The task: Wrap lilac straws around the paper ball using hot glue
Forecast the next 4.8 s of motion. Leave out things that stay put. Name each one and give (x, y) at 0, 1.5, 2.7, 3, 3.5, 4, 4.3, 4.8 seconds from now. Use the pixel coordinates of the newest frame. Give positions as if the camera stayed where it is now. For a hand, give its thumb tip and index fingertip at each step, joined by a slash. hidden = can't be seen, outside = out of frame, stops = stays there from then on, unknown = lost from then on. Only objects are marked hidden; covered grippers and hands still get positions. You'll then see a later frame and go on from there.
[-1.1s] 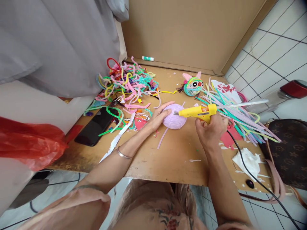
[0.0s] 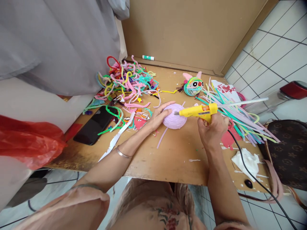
yellow hot glue gun: (201, 111) (212, 117) stops
long lilac pipe cleaner: (163, 135) (163, 135) (186, 133) (265, 149) (217, 142) (212, 156) stops
left hand: (171, 111)/(175, 103) (171, 106)/(171, 105) (175, 119)/(172, 102) (174, 123)/(175, 104) (172, 125)/(174, 108) (168, 115)/(173, 108) stops
right hand: (202, 119)/(203, 119) (206, 119)/(217, 118) (184, 132)/(180, 130) (235, 107)/(247, 102) (187, 120)/(190, 121) (184, 124)/(187, 127) stops

